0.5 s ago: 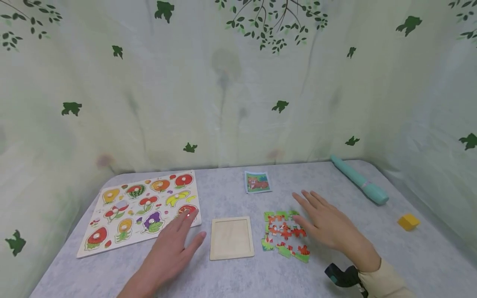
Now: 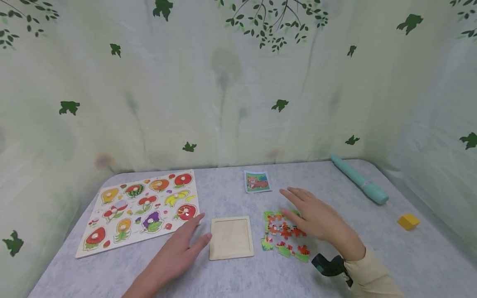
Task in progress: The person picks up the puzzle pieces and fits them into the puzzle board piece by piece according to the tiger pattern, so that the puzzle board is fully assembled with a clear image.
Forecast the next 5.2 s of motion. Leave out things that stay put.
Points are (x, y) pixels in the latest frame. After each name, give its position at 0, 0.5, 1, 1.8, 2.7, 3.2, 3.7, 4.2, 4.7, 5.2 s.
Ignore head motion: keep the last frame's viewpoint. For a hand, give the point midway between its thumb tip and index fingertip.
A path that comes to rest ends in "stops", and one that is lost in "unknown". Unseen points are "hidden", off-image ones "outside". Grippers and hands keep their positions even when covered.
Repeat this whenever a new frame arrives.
green and orange corner puzzle piece: (269, 216) (269, 216) (269, 216) (269, 216) (266, 215) (263, 212) (259, 212) (252, 211) (246, 210) (239, 212)
left hand: (202, 223) (206, 227) (209, 234) (211, 239) (212, 242) stops
right hand: (275, 201) (266, 200) (264, 206) (262, 214) (261, 216) (258, 213) (253, 212) (248, 214) (243, 214) (234, 216)

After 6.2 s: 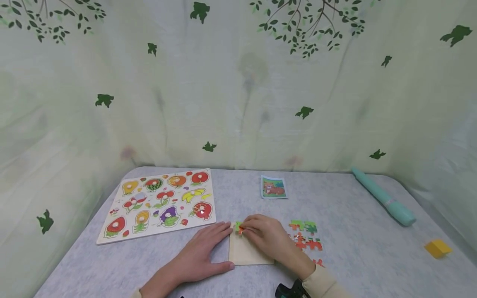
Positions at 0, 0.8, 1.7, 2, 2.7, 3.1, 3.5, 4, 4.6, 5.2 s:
right hand: (234, 230) (233, 234) (233, 235) (232, 233) (234, 230) (237, 230) (243, 229) (253, 226) (264, 224) (277, 218)

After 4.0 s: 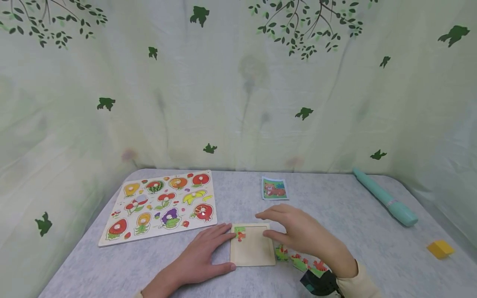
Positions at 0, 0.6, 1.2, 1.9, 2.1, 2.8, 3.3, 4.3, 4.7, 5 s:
right hand: (254, 226) (264, 225) (277, 219) (286, 216) (288, 216) (289, 222) (291, 223) stops

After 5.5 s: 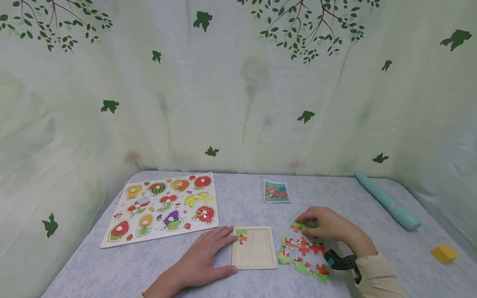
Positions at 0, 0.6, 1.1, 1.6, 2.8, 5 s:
green and orange edge puzzle piece: (299, 227) (297, 227) (295, 228) (288, 228) (276, 226) (266, 231)
right hand: (291, 229) (289, 229) (286, 229) (281, 229) (269, 228) (258, 232)

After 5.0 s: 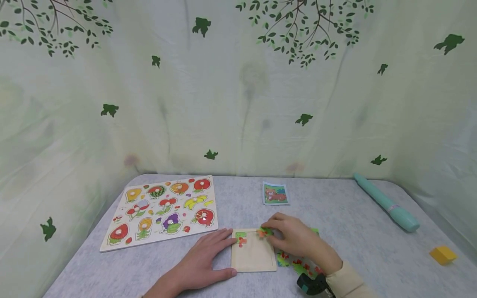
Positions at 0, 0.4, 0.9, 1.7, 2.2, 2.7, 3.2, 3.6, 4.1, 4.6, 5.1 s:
green and orange edge puzzle piece: (265, 233) (258, 235) (251, 237) stops
right hand: (258, 234) (252, 237) (247, 240) (245, 241) (245, 241) (246, 243) (246, 242) (244, 241) (252, 235) (257, 232) (267, 226)

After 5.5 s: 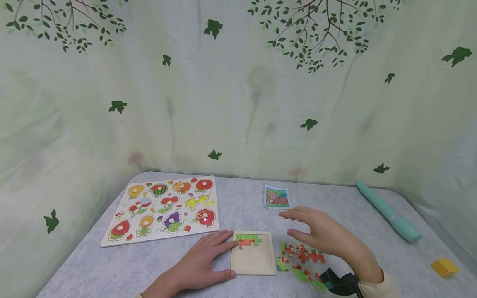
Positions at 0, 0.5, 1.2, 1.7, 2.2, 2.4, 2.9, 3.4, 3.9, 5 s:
right hand: (276, 225) (283, 224) (286, 224) (292, 224) (295, 229) (297, 231) (303, 238) stops

